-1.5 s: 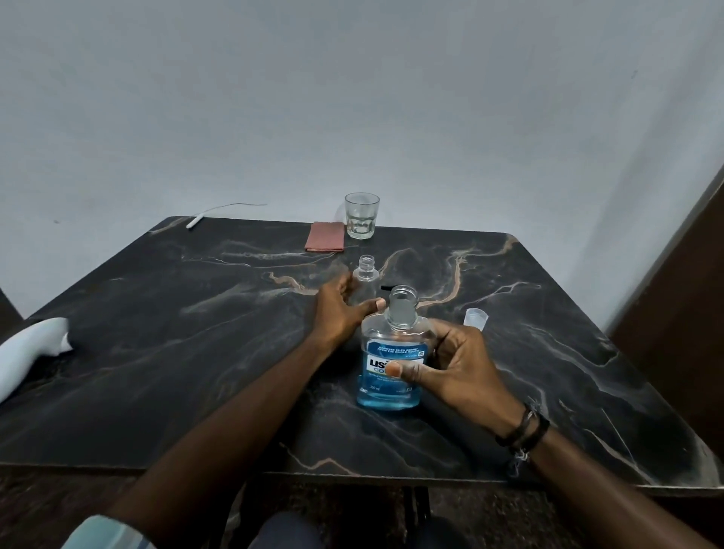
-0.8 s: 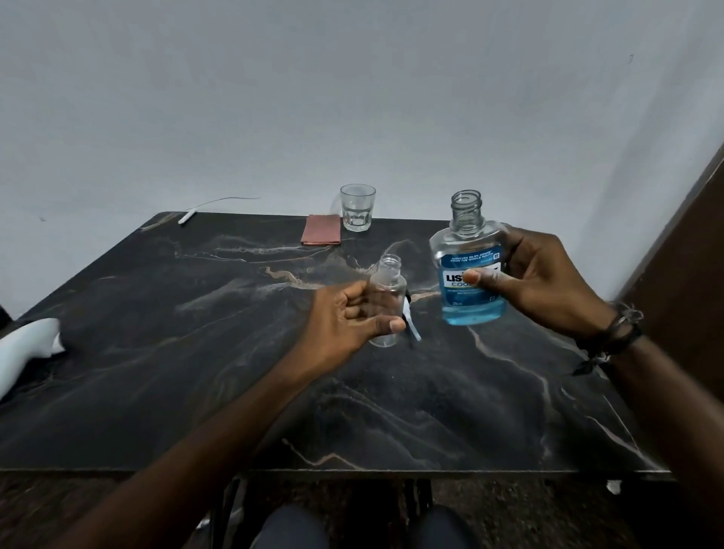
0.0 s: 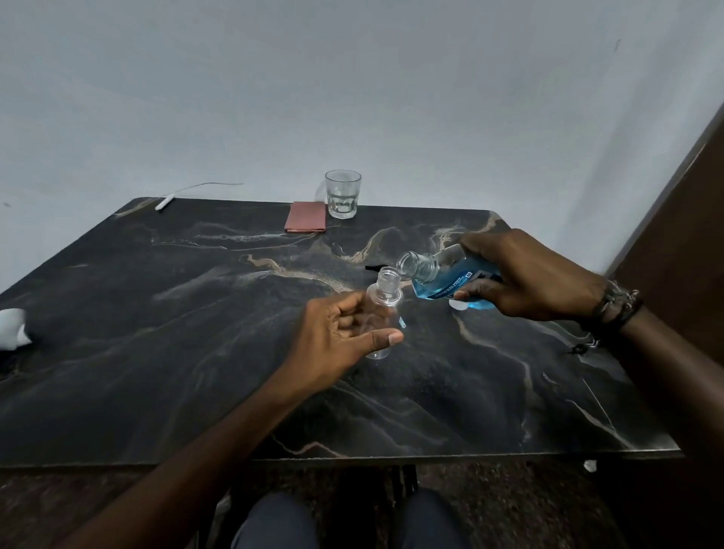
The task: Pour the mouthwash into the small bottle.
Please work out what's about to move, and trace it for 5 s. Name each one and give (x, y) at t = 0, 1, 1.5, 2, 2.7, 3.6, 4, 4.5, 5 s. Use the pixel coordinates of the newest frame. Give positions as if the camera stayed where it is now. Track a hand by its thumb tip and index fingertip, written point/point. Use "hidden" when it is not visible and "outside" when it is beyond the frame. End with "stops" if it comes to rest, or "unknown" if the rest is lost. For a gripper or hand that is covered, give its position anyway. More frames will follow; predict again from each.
small clear plastic bottle: (382, 315) (390, 325) stops
left hand: (395, 336)/(387, 302) (404, 344)/(398, 309) (402, 342)/(397, 307) (404, 343)/(398, 311) stops
right hand: (452, 293)/(447, 265) (462, 289)/(462, 268) (458, 282)/(456, 260) stops

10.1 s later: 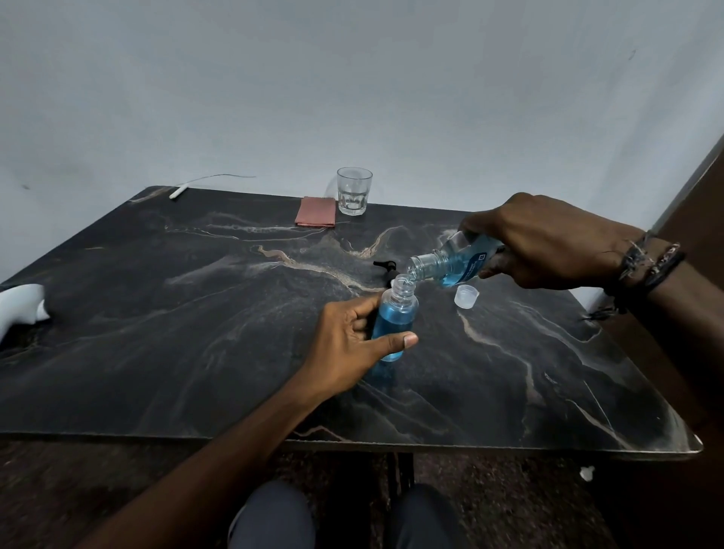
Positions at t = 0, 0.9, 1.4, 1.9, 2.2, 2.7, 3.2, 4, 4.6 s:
Listerine mouthwash bottle: (467, 256) (465, 256) (470, 253) (471, 255) (475, 257) (476, 257) (476, 259) (488, 272) (466, 288)
small clear plastic bottle: (395, 319) (395, 320) (395, 318) (395, 319) (396, 320) (396, 319) (396, 320) (393, 319) (387, 306)
right hand: (475, 263)/(465, 242) (477, 260)/(461, 241) (476, 255)/(459, 235) (474, 259)/(457, 235) (475, 260)/(462, 238) (479, 258)/(462, 237) (475, 261)/(462, 241) (467, 284)/(460, 258) (444, 302)/(442, 276)

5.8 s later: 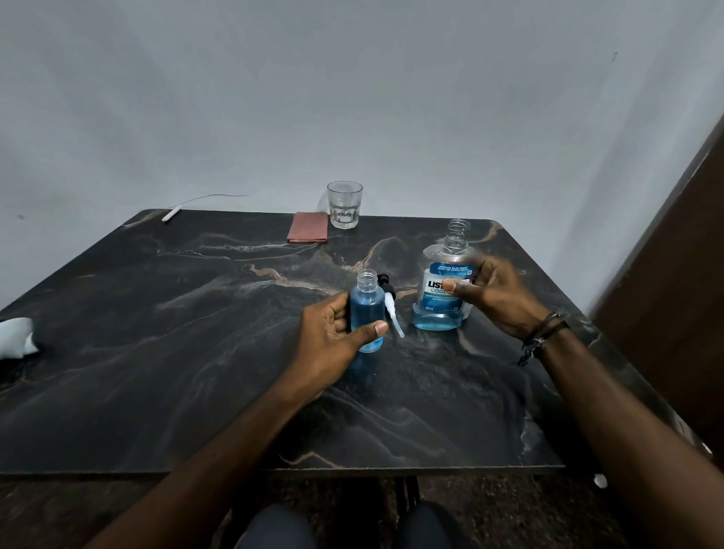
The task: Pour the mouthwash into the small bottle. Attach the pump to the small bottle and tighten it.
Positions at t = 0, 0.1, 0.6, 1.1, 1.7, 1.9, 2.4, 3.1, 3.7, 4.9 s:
Listerine mouthwash bottle: (446, 285) (445, 286) (410, 297) stops
small clear plastic bottle: (366, 312) (367, 313) (364, 314) (337, 314) (327, 316) (327, 318) (341, 325) (356, 320) (361, 322) (368, 326)
black pump with white tube: (389, 300) (389, 300) (389, 300) (389, 300) (378, 248) (374, 230) (365, 185) (360, 227) (353, 263) (366, 285)
left hand: (384, 328)/(377, 292) (384, 329)/(376, 293) (382, 330)/(373, 294) (355, 330)/(343, 294) (345, 332)/(336, 298) (346, 334)/(335, 301) (358, 340)/(349, 304) (371, 337)/(361, 302) (377, 334)/(368, 299) (385, 338)/(377, 304)
right hand: (445, 283)/(441, 267) (449, 287)/(444, 268) (453, 303)/(455, 267) (389, 253)/(373, 241) (371, 272)/(374, 269) (372, 269)/(375, 264) (357, 162)/(417, 101) (359, 209)/(399, 157) (350, 258)/(377, 194) (361, 300)/(375, 225)

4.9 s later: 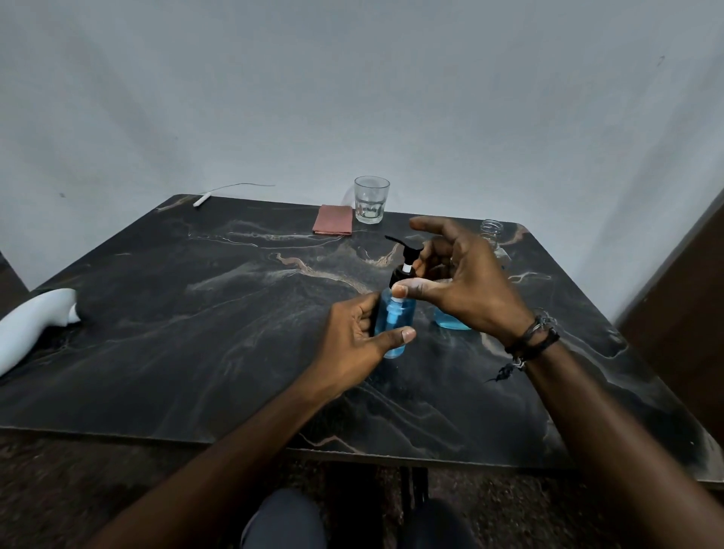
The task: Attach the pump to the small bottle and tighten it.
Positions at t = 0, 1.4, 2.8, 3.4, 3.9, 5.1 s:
black pump with white tube: (404, 275) (401, 278) (395, 272) (392, 271) (393, 258) hidden
left hand: (411, 331)/(404, 298) (412, 331)/(406, 301) (403, 325)/(397, 301) (401, 323)/(396, 297) (400, 316)/(401, 290) unknown
right hand: (392, 291)/(409, 220) (397, 291)/(425, 204) (391, 280)/(400, 234) (385, 277)/(391, 248) (375, 294)/(398, 203) unknown

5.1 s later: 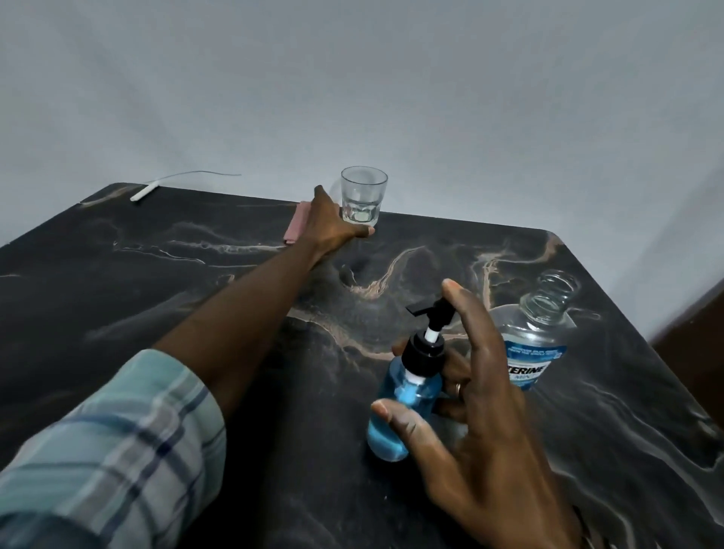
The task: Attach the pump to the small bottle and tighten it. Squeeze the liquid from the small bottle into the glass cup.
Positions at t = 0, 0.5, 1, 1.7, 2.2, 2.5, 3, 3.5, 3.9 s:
small clear plastic bottle: hidden hidden hidden (435, 516) (563, 547) outside (505, 500) (499, 488) (493, 484)
black pump with white tube: hidden hidden hidden (464, 410) (522, 426) (489, 450) (473, 434) (481, 426) (476, 427)
clear glass cup: (362, 197) hidden hidden (310, 322) (355, 447) (363, 463) (366, 452) (364, 450) (360, 452)

